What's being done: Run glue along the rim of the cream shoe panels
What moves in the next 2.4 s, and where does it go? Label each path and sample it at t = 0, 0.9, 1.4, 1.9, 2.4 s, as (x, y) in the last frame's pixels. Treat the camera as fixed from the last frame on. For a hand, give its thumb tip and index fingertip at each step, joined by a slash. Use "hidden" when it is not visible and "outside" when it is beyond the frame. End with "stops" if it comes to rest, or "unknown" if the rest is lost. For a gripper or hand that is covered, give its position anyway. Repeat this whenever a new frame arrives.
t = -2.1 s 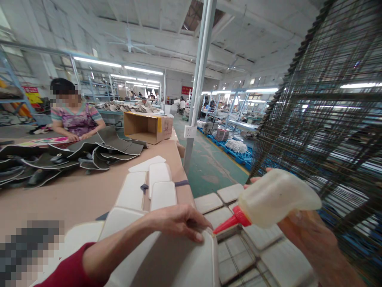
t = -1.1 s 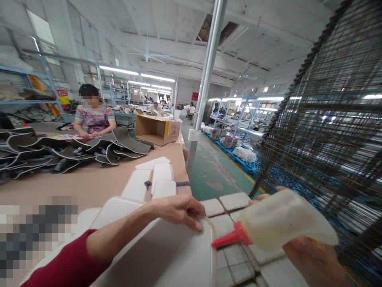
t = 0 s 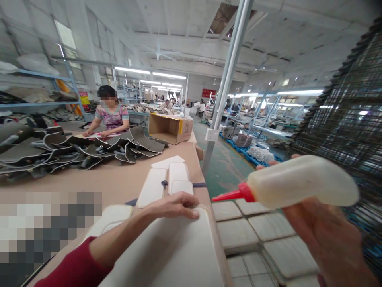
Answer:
translucent glue bottle with red nozzle: (295, 183) (235, 178) (238, 183) (248, 185) (260, 188)
long cream shoe panel: (170, 255) (148, 233) (143, 237) (147, 237) (148, 239)
left hand: (202, 218)/(192, 217) (183, 203)/(177, 207) (180, 207)/(182, 212) (181, 206)/(175, 209) (184, 210)/(177, 212)
right hand: (294, 194)/(287, 167) (240, 182)/(240, 162) (244, 184)/(242, 165) unknown

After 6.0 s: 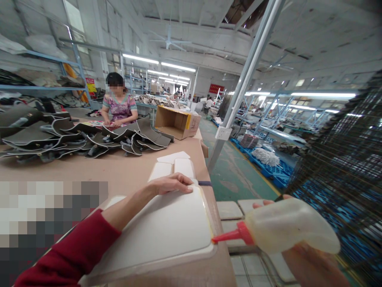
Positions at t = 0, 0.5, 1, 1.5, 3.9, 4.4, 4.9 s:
translucent glue bottle with red nozzle: hidden hidden (278, 207) (271, 202) hidden hidden (256, 239)
long cream shoe panel: (154, 233) (160, 227) (171, 224) (173, 223) (172, 232) (173, 232) hidden
left hand: (194, 193)/(195, 197) (191, 180)/(190, 183) (190, 176)/(186, 178) (189, 176)/(184, 179) (185, 171)/(182, 174) (181, 171)/(181, 172) unknown

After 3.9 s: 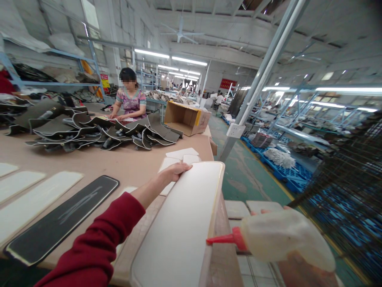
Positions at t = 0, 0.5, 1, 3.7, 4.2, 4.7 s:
translucent glue bottle with red nozzle: hidden hidden (271, 242) hidden hidden (355, 241)
rounded cream shoe panel: hidden hidden hidden (211, 205) (217, 210) (196, 207)

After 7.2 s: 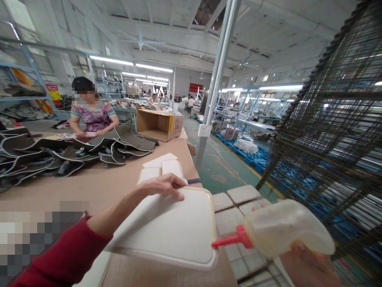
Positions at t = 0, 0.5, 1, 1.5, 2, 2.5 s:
translucent glue bottle with red nozzle: (282, 229) (276, 221) (271, 214) (266, 208) (255, 210) (249, 214)
left hand: (185, 202)/(190, 199) (181, 191)/(187, 189) (181, 189)/(184, 188) (180, 186)/(178, 191) stops

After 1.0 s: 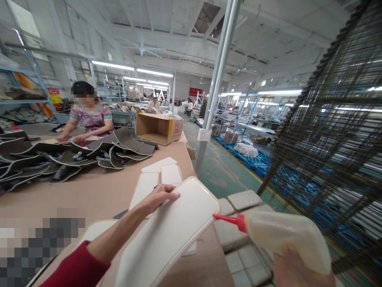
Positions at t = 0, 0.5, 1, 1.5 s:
translucent glue bottle with red nozzle: (277, 227) (271, 220) (260, 222) (253, 226)
rounded cream shoe panel: (168, 233) (168, 231) (162, 236) (160, 243)
left hand: (180, 197)/(183, 196) (180, 195)/(178, 199) stops

